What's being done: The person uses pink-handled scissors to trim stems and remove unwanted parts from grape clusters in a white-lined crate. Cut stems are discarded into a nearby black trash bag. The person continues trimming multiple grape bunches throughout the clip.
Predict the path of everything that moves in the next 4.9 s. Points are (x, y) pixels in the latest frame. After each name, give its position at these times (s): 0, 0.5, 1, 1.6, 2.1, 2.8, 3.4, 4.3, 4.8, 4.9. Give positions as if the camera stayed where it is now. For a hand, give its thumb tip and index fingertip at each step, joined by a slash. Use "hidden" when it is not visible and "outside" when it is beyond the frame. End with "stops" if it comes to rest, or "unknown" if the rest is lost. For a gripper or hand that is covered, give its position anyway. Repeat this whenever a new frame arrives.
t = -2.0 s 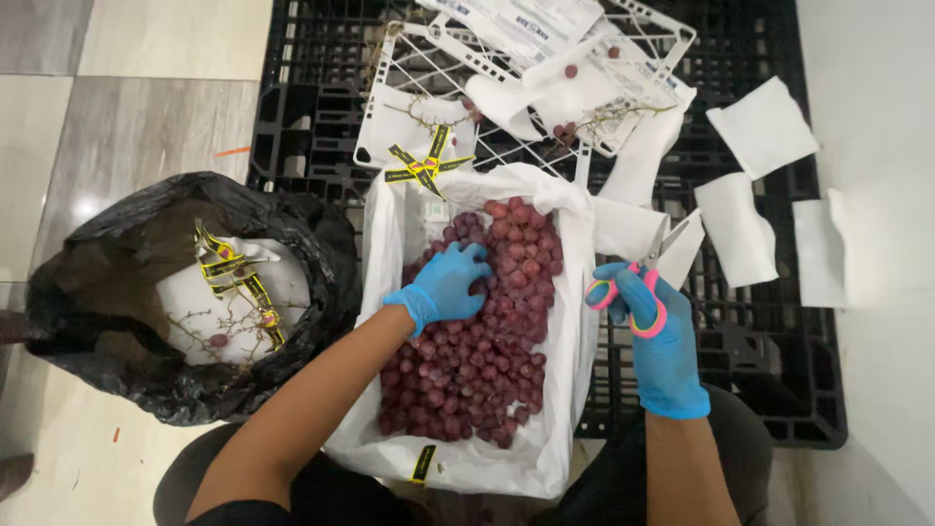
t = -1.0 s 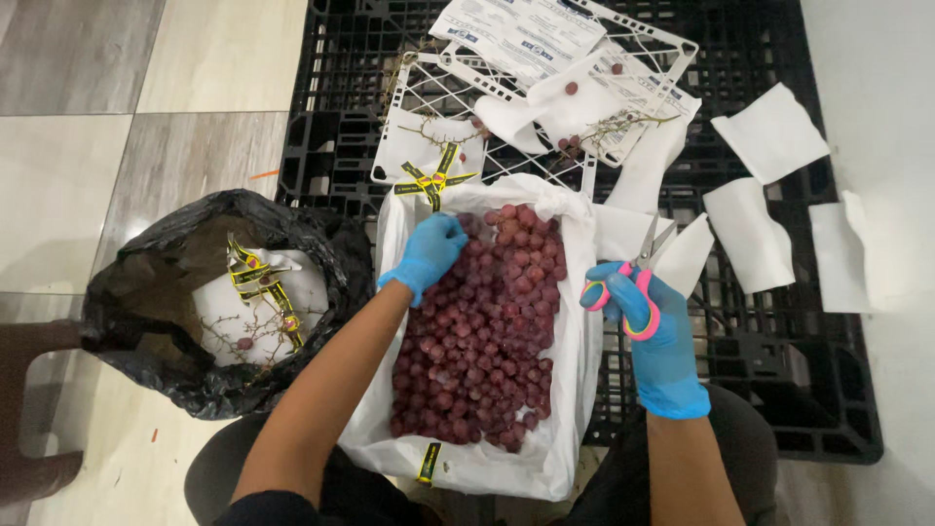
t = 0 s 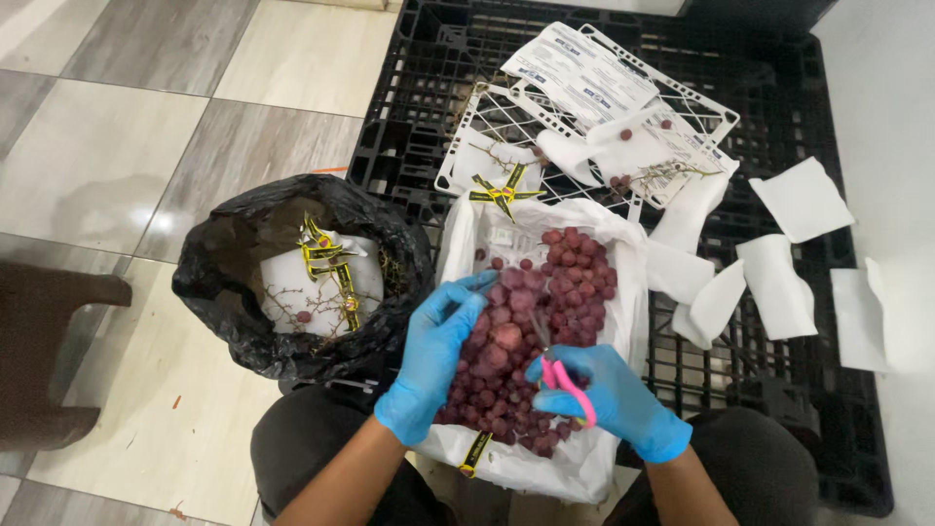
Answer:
pink-handled scissors: (555, 373) (517, 386) (508, 370) (507, 374) (494, 381) (493, 377) (497, 377) (509, 388) (485, 404) (483, 396)
red grape bunch: (504, 317) (484, 309) (483, 307) (482, 306) (461, 285) (461, 291) (476, 300) (494, 312) (471, 290) (472, 290)
left hand: (476, 306)/(477, 317) (461, 301)/(466, 291) (463, 306)/(466, 314) (458, 309)/(461, 315) (433, 299)/(435, 309) (412, 294)/(424, 296) (419, 293)/(430, 302) (450, 308)/(453, 320) (420, 291)/(434, 268) (423, 290)/(436, 280)
right hand: (540, 404)/(539, 383) (502, 408)/(516, 417) (487, 389)/(516, 391) (483, 389)/(511, 397) (474, 398)/(491, 410) (468, 401)/(512, 399) (473, 401)/(511, 398) (491, 421)/(525, 397) (475, 420)/(475, 437) (472, 407)/(468, 426)

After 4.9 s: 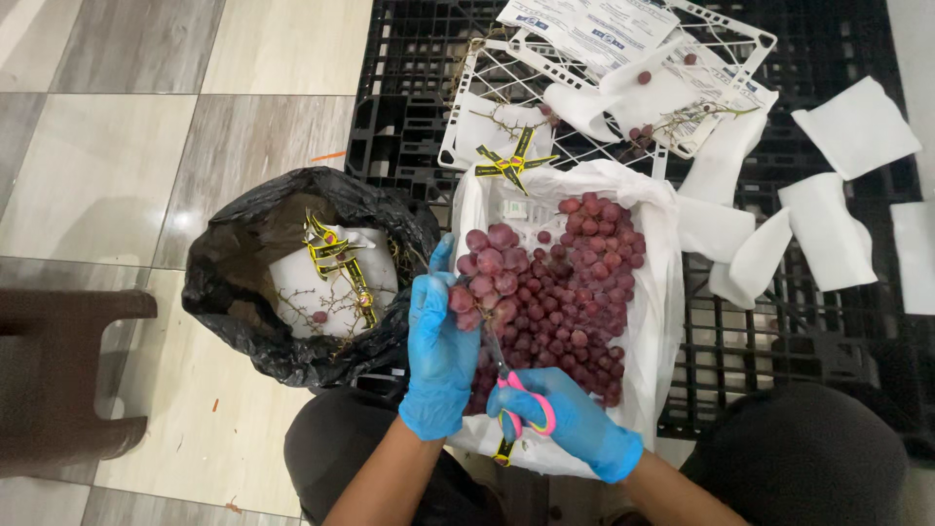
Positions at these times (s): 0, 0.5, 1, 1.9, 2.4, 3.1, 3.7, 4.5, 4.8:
pink-handled scissors: (511, 384) (516, 362) (529, 348) (530, 371) (544, 367) (535, 367) (540, 369) (532, 365) (538, 372)
red grape bunch: (488, 275) (493, 271) (508, 273) (506, 290) (511, 295) (524, 304) (496, 289) (519, 299) (504, 293)
left hand: (435, 282)/(448, 267) (439, 284)/(454, 251) (454, 289)/(464, 300) (455, 286)/(468, 280) (462, 286)/(473, 283) (484, 289)/(493, 298) (456, 281)/(468, 280) (477, 292)/(488, 294) (463, 282)/(476, 279)
right hand: (501, 397)/(499, 416) (503, 375)/(502, 390) (512, 354)/(511, 370) (513, 408)/(545, 378) (524, 407)/(552, 368) (513, 403)/(545, 368) (522, 408)/(555, 376) (512, 395)/(548, 374) (521, 411)/(552, 379)

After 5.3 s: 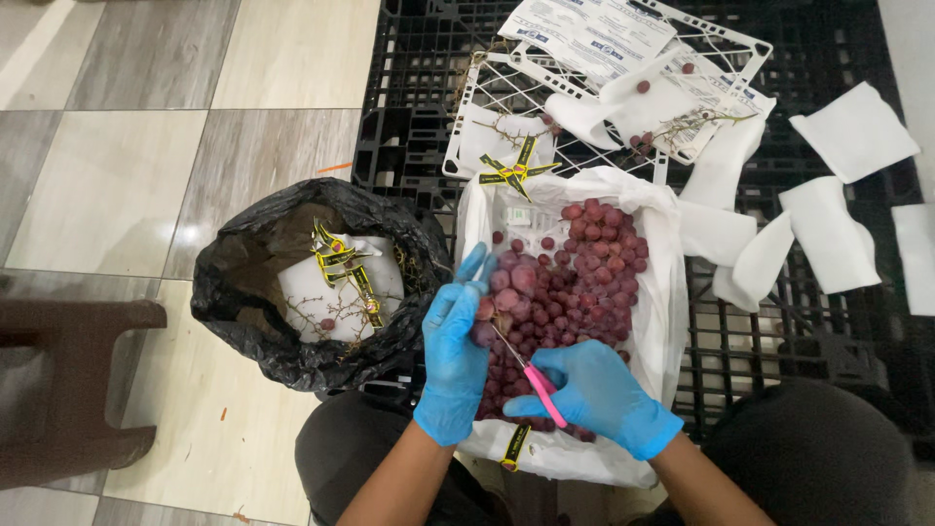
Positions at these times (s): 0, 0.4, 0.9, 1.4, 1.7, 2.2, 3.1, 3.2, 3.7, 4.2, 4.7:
pink-handled scissors: (532, 376) (539, 389) (538, 375) (539, 369) (540, 373) (541, 372) (558, 382) (563, 383) (560, 382) (621, 312) (576, 289)
red grape bunch: (507, 295) (514, 298) (520, 298) (520, 300) (526, 303) (540, 313) (525, 294) (521, 293) (533, 301) (545, 338) (549, 344)
left hand: (471, 287)/(475, 302) (477, 295)/(484, 308) (479, 303)/(489, 310) (474, 302)/(477, 309) (478, 309)/(484, 318) (503, 311)/(511, 317) (452, 299)/(473, 306) (448, 295)/(470, 305) (479, 315)/(490, 318) (536, 324)/(538, 326) (530, 309)/(538, 320)
right hand: (515, 410)/(556, 393) (523, 425)/(552, 422) (520, 395)/(542, 409) (524, 402)/(562, 395) (522, 409)/(567, 399) (520, 409)/(560, 382) (578, 395)/(556, 420) (579, 404)/(561, 422) (549, 411)/(579, 412) (595, 331)/(621, 336) (585, 274)/(542, 280)

